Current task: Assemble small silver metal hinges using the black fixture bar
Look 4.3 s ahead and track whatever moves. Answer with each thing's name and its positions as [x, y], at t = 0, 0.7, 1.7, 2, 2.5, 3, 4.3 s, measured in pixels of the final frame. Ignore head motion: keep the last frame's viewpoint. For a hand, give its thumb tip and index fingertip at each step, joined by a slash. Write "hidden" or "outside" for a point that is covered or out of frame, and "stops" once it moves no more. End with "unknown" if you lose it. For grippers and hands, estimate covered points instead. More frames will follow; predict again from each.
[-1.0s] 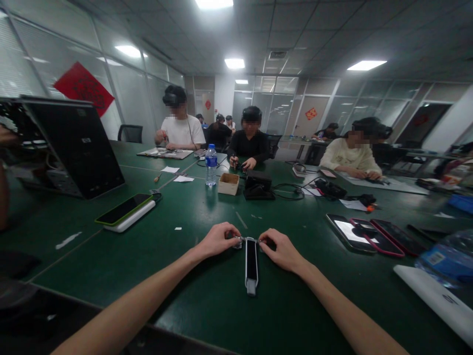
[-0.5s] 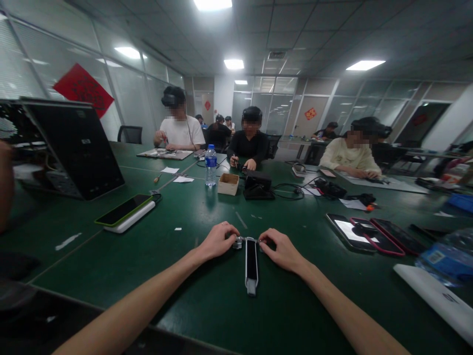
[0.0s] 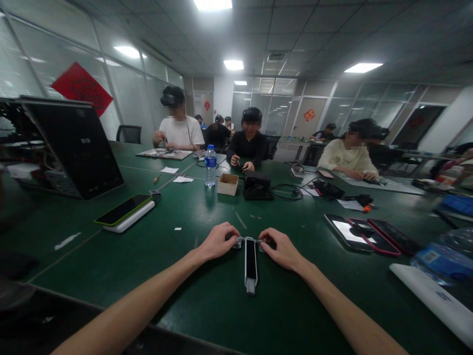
black fixture bar with silver edges: [251, 264] [251, 264] [249, 261] [251, 266] [249, 263] [275, 246] hidden
small silver hinge plate: [237, 244] [238, 244] [237, 243] [237, 245] [237, 244] [258, 229] [294, 211]
right hand: [263, 244]/[260, 242] [265, 241]/[261, 243] [237, 257]/[243, 251] [289, 236]/[300, 243] [241, 258]/[249, 249] [269, 239]/[273, 238] [301, 212]/[295, 208]

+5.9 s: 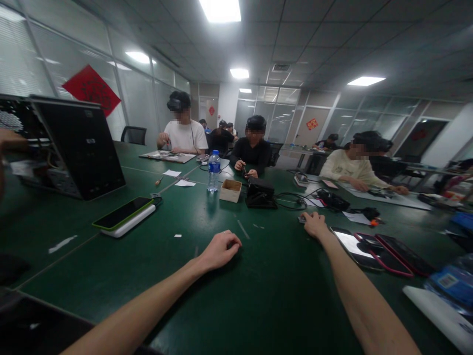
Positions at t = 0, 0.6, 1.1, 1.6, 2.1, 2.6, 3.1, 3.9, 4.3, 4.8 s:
right hand: [308, 222]/[302, 217] [307, 222]/[300, 217] [303, 219]/[300, 217] [302, 221]/[296, 216] [303, 220]/[314, 219] [302, 218]/[314, 218] [303, 217]/[317, 217] [307, 227]/[312, 226] stops

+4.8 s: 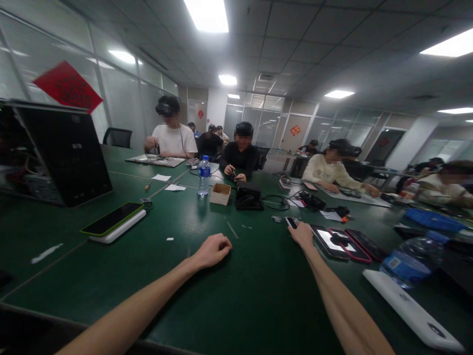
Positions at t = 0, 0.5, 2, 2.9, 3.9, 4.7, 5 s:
black fixture bar with silver edges: [293, 226] [295, 224] hidden [304, 228] [309, 227] [242, 251] [242, 264]
left hand: [229, 248]/[231, 250] [229, 248]/[231, 251] [229, 249]/[231, 251] [229, 249]/[232, 252] [230, 249]/[232, 252] [236, 250]/[237, 238] [234, 247]/[237, 242]

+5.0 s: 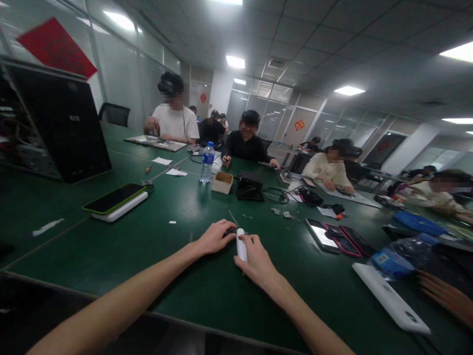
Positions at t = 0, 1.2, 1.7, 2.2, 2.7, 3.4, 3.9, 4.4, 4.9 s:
black fixture bar with silver edges: [242, 248] [235, 256] stops
small silver hinge plate: [276, 211] [276, 211] [271, 204] [258, 228] [252, 236] stops
small silver hinge plate: [287, 214] hidden hidden [264, 232] [265, 242] stops
left hand: [235, 233]/[238, 228] [239, 239]/[245, 236] stops
right hand: [239, 255]/[239, 235] [282, 201]/[286, 205] [267, 203]/[270, 202] [258, 229]/[257, 224] [281, 213]/[286, 210] [268, 224]/[266, 217] [292, 218]/[296, 215] [295, 217]/[307, 213] [294, 217]/[309, 216]

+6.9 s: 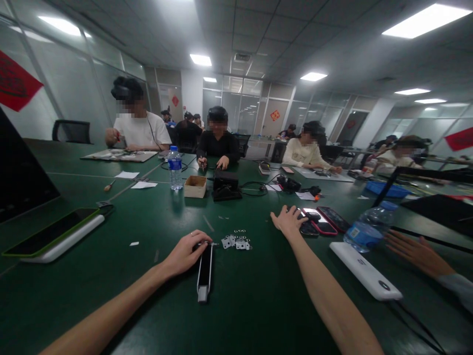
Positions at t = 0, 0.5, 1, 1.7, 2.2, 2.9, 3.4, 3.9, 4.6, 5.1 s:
right hand: [273, 212]/[286, 207] [273, 211]/[286, 207] [273, 212]/[280, 207] [273, 212]/[279, 208] [272, 214]/[274, 208] [263, 212]/[264, 210] [259, 214]/[258, 211] [246, 231]/[242, 231] [244, 237]/[247, 237] [248, 230]/[249, 231]

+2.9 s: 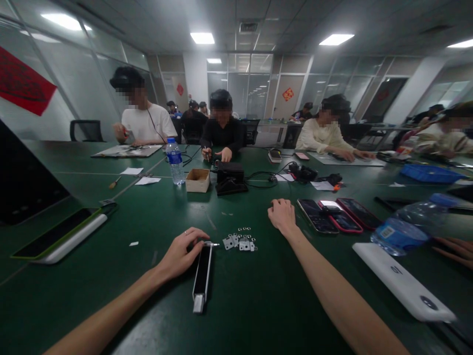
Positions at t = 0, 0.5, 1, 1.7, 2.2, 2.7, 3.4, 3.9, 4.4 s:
right hand: [271, 208]/[273, 204] [267, 210]/[265, 206] [250, 230]/[247, 230] [249, 236]/[252, 236] [254, 228]/[254, 229] [287, 206]/[302, 202] [284, 205]/[299, 200] [283, 205]/[298, 200] [279, 212]/[278, 199]

